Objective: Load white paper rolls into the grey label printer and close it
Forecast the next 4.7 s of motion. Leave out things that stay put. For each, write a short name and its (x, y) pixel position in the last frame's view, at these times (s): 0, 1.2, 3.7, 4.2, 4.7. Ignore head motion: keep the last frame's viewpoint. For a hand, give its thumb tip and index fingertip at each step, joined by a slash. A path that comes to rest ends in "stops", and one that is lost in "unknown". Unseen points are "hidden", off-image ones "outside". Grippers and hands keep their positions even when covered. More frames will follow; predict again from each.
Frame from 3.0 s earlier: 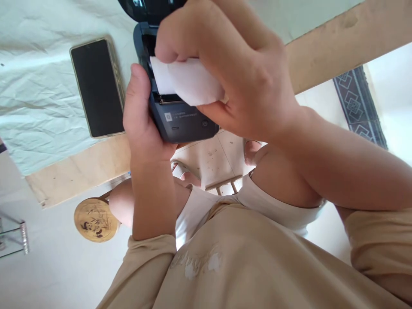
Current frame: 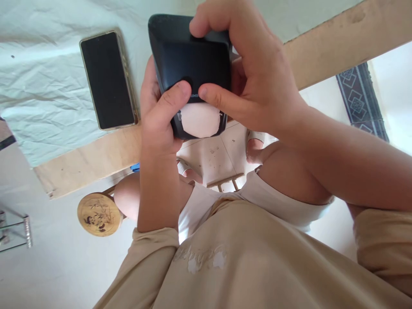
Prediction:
white paper roll with narrow core: (200, 118) (206, 115) hidden hidden (292, 23)
left hand: (186, 84)/(183, 55) (155, 63)/(191, 53) (158, 58)/(187, 65) (159, 56)/(185, 73) (162, 57)/(187, 71)
right hand: (207, 93)/(194, 33) (216, 90)/(192, 31) unknown

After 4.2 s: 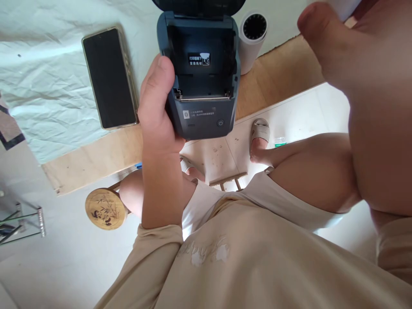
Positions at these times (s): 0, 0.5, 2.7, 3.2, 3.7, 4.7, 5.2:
white paper roll with wide black core: (252, 41) (252, 41) (284, 21) (239, 49) (205, 70) (194, 86) (194, 76)
left hand: (159, 52)/(186, 71) (162, 53)/(189, 68) (155, 50)/(186, 71) (160, 49)/(201, 58) (165, 52)/(186, 72) (173, 61)/(188, 72) (193, 90)/(189, 67)

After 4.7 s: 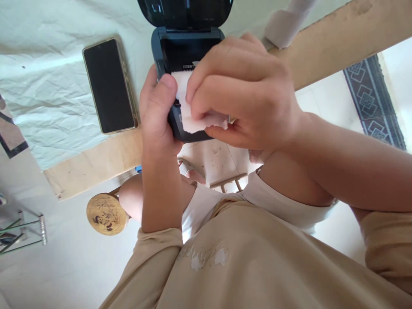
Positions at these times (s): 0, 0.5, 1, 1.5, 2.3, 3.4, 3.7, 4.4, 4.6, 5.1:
white paper roll with wide black core: (187, 91) (187, 82) (184, 80) (191, 84) (198, 89) (206, 115) (205, 118) (204, 116) (203, 116) (201, 118)
left hand: (167, 69)/(181, 78) (186, 95)/(182, 74) (191, 97)/(180, 76) (192, 98)/(182, 75) (193, 99)/(184, 71) (195, 103)/(177, 70) (189, 93)/(177, 61) (144, 64)/(179, 60) (141, 64)/(174, 63) (145, 66)/(169, 59)
right hand: (214, 105)/(201, 105) (204, 115)/(199, 111) (204, 105)/(195, 105) (204, 99)/(199, 93) unknown

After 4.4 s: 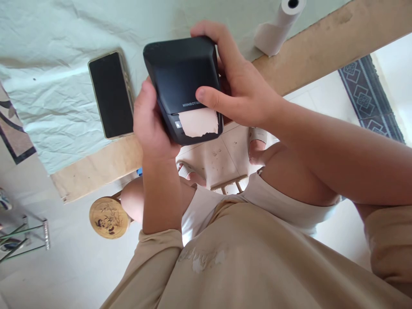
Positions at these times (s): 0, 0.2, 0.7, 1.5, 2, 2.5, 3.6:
grey label printer: (185, 89) (184, 89) (184, 88) (191, 94) (194, 94) (188, 91) (187, 92)
white paper roll with wide black core: (199, 121) (198, 121) (196, 122) (194, 91) (202, 102) (259, 29) (233, 63)
left hand: (143, 77)/(174, 72) (140, 76)/(170, 74) (144, 77)/(166, 70) (161, 78)/(181, 77) (159, 82)/(184, 82) (150, 74)/(177, 78) (152, 79)/(178, 76)
right hand: (198, 94)/(192, 35) (197, 92)/(192, 34) (198, 109)/(196, 23) (210, 81)/(197, 71) (216, 105)/(194, 75) (234, 56)/(229, 30) unknown

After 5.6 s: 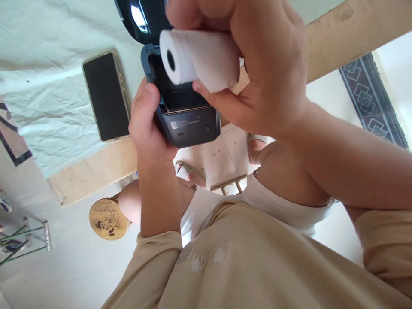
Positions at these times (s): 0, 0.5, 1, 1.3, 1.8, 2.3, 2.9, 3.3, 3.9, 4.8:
white paper roll with narrow core: (198, 58) (186, 84) (175, 103) (175, 96) (172, 95) (187, 98) (199, 123) (199, 123) (195, 127) (197, 127)
left hand: (148, 80)/(172, 73) (152, 82)/(172, 86) (153, 80)/(172, 95) (177, 94)/(175, 98) (182, 102)/(174, 95) (185, 116)/(158, 60) (188, 117)/(162, 67) (189, 118)/(157, 59) (174, 104)/(168, 69) (179, 113)/(174, 74)
right hand: (218, 72)/(192, 25) (194, 84)/(184, 84) (201, 105)/(189, 112) (191, 114)/(193, 120) (191, 105)/(187, 112) (217, 62)/outside (201, 98)/(194, 75) (198, 99)/(190, 72) (197, 93)/(187, 43) (195, 105)/(186, 53)

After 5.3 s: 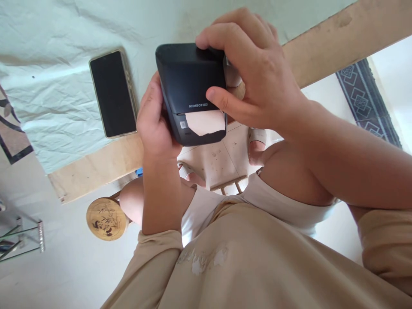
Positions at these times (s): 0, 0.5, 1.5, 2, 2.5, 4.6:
white paper roll with narrow core: (205, 121) (200, 122) (199, 88) (207, 95) (279, 16) (274, 21)
white paper roll with wide black core: (233, 75) (233, 75) (233, 75) (233, 75) (233, 75) (194, 87)
left hand: (153, 78)/(178, 69) (155, 81)/(170, 61) (175, 82)/(188, 69) (180, 91)/(193, 74) (164, 78)/(182, 71) (167, 79)/(178, 81)
right hand: (209, 91)/(196, 49) (206, 112)/(190, 37) (213, 87)/(206, 83) (220, 101)/(199, 71) outside/(274, 15) (202, 80)/(185, 71)

